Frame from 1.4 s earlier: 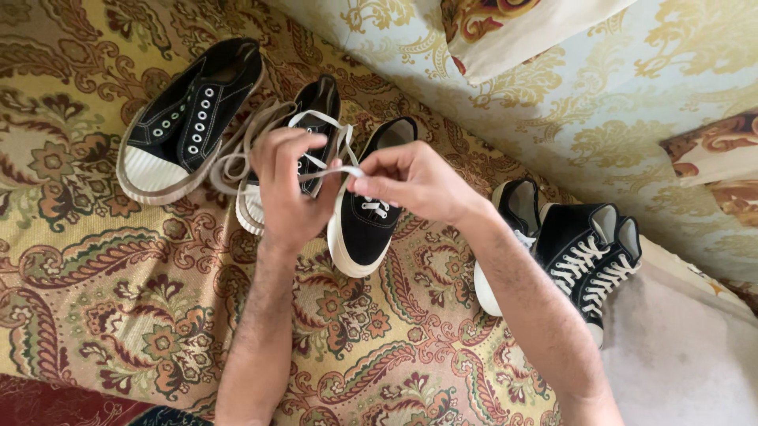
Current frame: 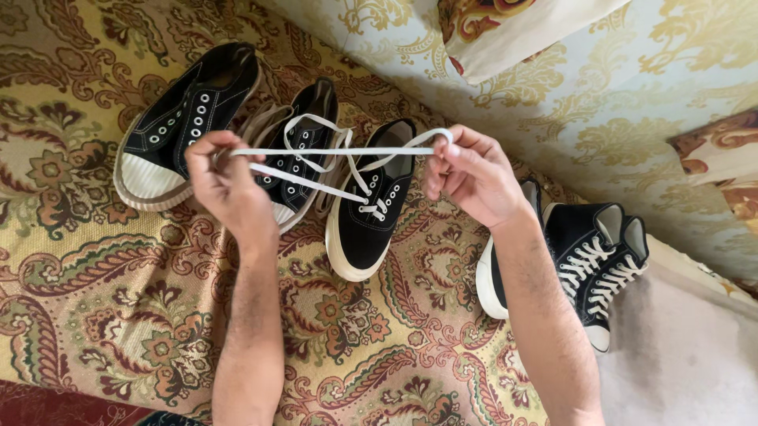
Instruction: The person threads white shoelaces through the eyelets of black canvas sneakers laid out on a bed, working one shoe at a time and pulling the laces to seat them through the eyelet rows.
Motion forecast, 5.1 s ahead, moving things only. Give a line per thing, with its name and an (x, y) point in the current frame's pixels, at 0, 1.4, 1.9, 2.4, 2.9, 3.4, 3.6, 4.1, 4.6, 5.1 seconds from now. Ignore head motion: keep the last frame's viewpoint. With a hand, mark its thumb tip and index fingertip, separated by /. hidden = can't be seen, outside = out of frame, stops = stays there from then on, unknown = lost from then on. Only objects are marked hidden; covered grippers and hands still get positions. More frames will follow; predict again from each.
white shoelace: (338, 151) (341, 149) (348, 152) (370, 186) (376, 189) (370, 190) (370, 189) (376, 190) (380, 194) (373, 193)
left hand: (239, 146)/(230, 136) (299, 148)/(294, 168) (327, 149)/(311, 138) (387, 188)/(380, 175) (387, 191)/(382, 180) (387, 193)/(377, 188) (386, 190)/(377, 189) (385, 188)/(381, 184) (387, 192)/(383, 187) (387, 194)/(383, 189)
right hand: (452, 148)/(445, 152) (415, 145)/(402, 142) (394, 176)/(383, 162) (386, 188)/(393, 178) (394, 187)/(398, 178) (400, 198)/(398, 171) (397, 204)/(396, 179) (400, 202)/(401, 187) (400, 203)/(402, 188) (402, 212)/(411, 187)

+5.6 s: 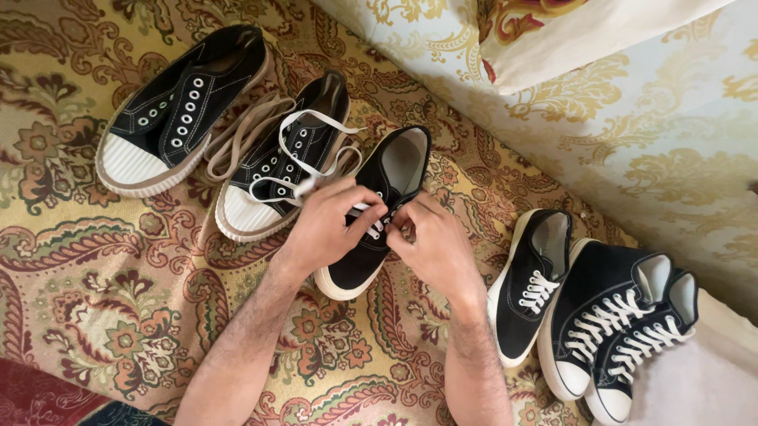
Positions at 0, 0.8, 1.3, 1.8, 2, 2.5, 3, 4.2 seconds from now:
white shoelace: (368, 211) (369, 216) (400, 248) (423, 259) (434, 265) (506, 320) (570, 390) outside
left hand: (381, 211)/(377, 204) (324, 178)/(332, 170) (365, 213)/(368, 201) (396, 257)/(398, 241) (384, 250)/(390, 240) (378, 241)/(380, 221) (382, 242)/(393, 216) (431, 253)/(421, 243)
right hand: (392, 231)/(401, 224) (477, 205)/(477, 204) (523, 232)/(520, 235) (440, 269)/(447, 275) (485, 287)/(471, 281) (608, 355)/(581, 357) outside outside

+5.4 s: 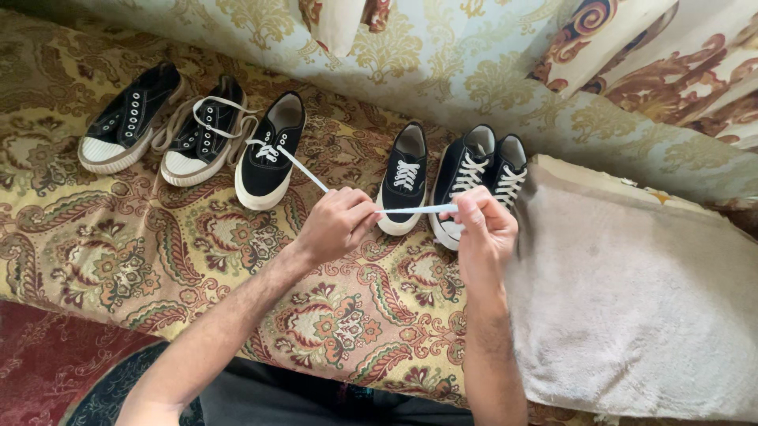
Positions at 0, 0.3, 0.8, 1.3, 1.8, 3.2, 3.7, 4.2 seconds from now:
white shoelace: (385, 211) (365, 212) (339, 218) (324, 228) (306, 226) (284, 170) stops
left hand: (379, 219)/(373, 217) (356, 217)/(355, 217) (333, 229)/(330, 229) (324, 247)/(325, 240) (297, 171)/(297, 164) (257, 122)/(260, 114) stops
right hand: (466, 202)/(461, 219) (445, 203)/(439, 218) (414, 186)/(398, 199) (363, 171)/(358, 150) (327, 159)/(323, 140) (272, 133)/(273, 130) (274, 143)/(277, 145) (271, 141)/(274, 143)

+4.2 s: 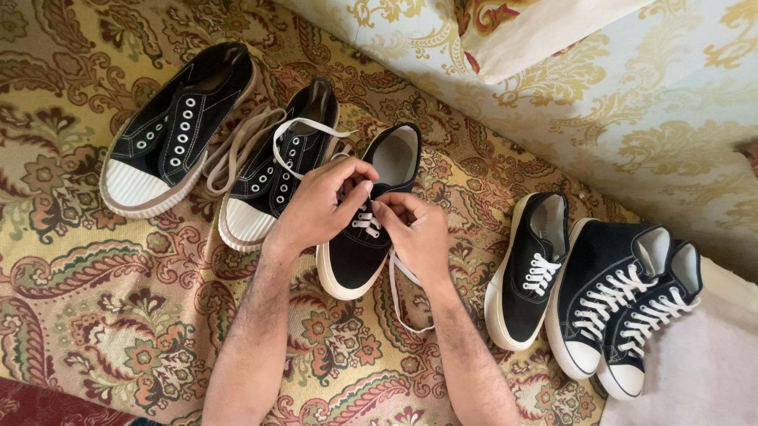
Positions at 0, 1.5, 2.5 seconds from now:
white shoelace: (392, 260) (318, 169) (357, 185)
left hand: (368, 187)/(371, 177) (255, 148)/(248, 140) (365, 198)/(340, 182)
right hand: (378, 207)/(379, 206) (373, 203)/(372, 180) (374, 186)/(372, 187)

